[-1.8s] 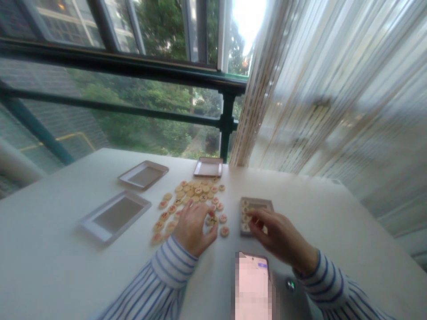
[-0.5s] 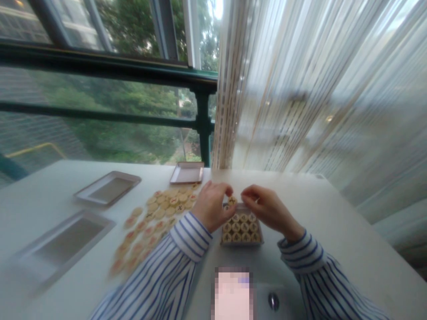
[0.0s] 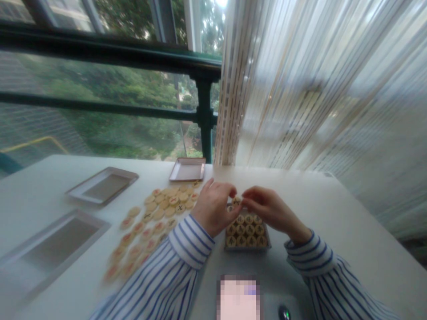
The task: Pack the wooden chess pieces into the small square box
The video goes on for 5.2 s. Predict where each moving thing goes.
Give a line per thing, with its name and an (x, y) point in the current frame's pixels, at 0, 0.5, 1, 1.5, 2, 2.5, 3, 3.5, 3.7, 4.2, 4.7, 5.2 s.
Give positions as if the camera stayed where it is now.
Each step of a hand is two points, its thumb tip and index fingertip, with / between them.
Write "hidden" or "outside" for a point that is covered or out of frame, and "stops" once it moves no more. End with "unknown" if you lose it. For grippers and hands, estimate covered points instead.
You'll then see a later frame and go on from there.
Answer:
round wooden chess piece with dark character: (237, 201) (237, 201) (238, 201) (238, 202) (238, 202) (237, 201) (238, 201) (237, 202) (238, 202) (242, 205) (241, 208) (241, 209)
left hand: (239, 205)/(235, 198) (240, 206)/(237, 198) (236, 201)/(236, 198) (238, 202)/(239, 204) (239, 205)/(240, 204) (236, 201)/(236, 202) (237, 201)/(237, 201) (236, 203)/(237, 203) (231, 200)/(232, 199) (229, 201)/(228, 199) (230, 204)/(231, 205) (230, 205)/(230, 204)
right hand: (243, 203)/(242, 201) (241, 203)/(240, 203) (244, 203)/(240, 202) (244, 203)/(238, 203) (243, 202)/(239, 202) (241, 206)/(237, 202) (239, 210)/(236, 201) (240, 210)/(237, 204) (241, 209)/(239, 203) (243, 210)/(243, 206) (244, 212)/(244, 210) (244, 212)/(245, 211)

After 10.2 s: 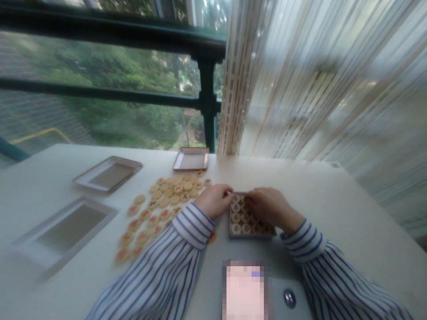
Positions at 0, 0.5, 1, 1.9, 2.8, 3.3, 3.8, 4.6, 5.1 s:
left hand: (235, 195)/(235, 195) (234, 196)/(235, 196) (234, 196)/(234, 195) (234, 195)/(234, 194) (235, 195)/(234, 193) (233, 193)/(233, 191) (227, 181)/(226, 184) (193, 186)/(193, 183) (172, 192)/(174, 191)
right hand: (249, 200)/(250, 203) (249, 200)/(251, 203) (249, 199)/(251, 201) (250, 208)/(249, 207) (249, 209)/(248, 210) (254, 199)/(251, 198) (258, 188)/(257, 189) (250, 197)/(248, 199) (242, 202)/(241, 205)

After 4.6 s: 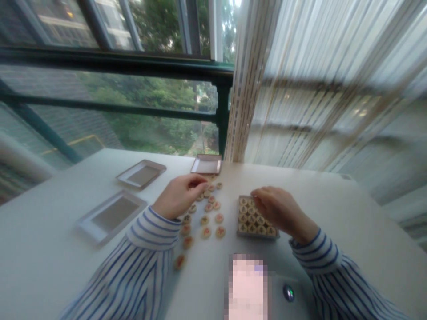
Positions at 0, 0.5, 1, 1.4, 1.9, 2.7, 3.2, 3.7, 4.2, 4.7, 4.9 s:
round wooden chess piece with dark character: hidden hidden hidden (199, 197) (200, 197) (198, 196) (200, 197) (209, 197) (221, 197) (233, 197) (238, 197)
left hand: (208, 185)/(208, 184) (191, 190)/(192, 190) (198, 202)/(198, 197) (200, 200)/(198, 196) (200, 199)/(198, 196) (200, 197)/(198, 193) (202, 198)/(199, 193) (210, 200)/(207, 194) (222, 200)/(219, 194) (234, 200)/(231, 193) (239, 200)/(236, 194)
right hand: (256, 199)/(254, 202) (248, 203)/(248, 206) (229, 200)/(231, 204) (224, 202)/(222, 203) (218, 203)/(217, 203) (225, 204)/(221, 203) (229, 203)/(226, 201) (241, 199)/(237, 197) (252, 199)/(248, 196) (258, 199)/(252, 195) (260, 199)/(255, 194)

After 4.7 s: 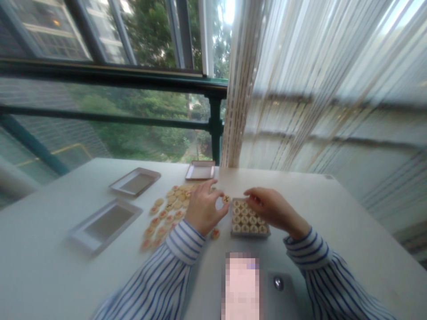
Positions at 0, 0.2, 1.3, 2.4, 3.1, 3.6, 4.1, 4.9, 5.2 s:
round wooden chess piece with dark character: (226, 200) (231, 199) (248, 194) (250, 194) (248, 194) (249, 195) (253, 196) (254, 203) (253, 204)
left hand: (227, 202)/(224, 196) (232, 202)/(230, 197) (247, 198)/(246, 191) (247, 193)/(248, 193) (246, 192)/(247, 192) (246, 193)/(248, 194) (240, 188)/(241, 191) (236, 195)/(236, 196) (237, 196)/(237, 198)
right hand: (249, 200)/(244, 196) (251, 199)/(246, 196) (255, 193)/(251, 193) (253, 195)/(250, 193) (249, 200)/(247, 193) (250, 200)/(249, 197) (253, 201)/(253, 199) (255, 205)/(258, 207) (254, 205)/(258, 208)

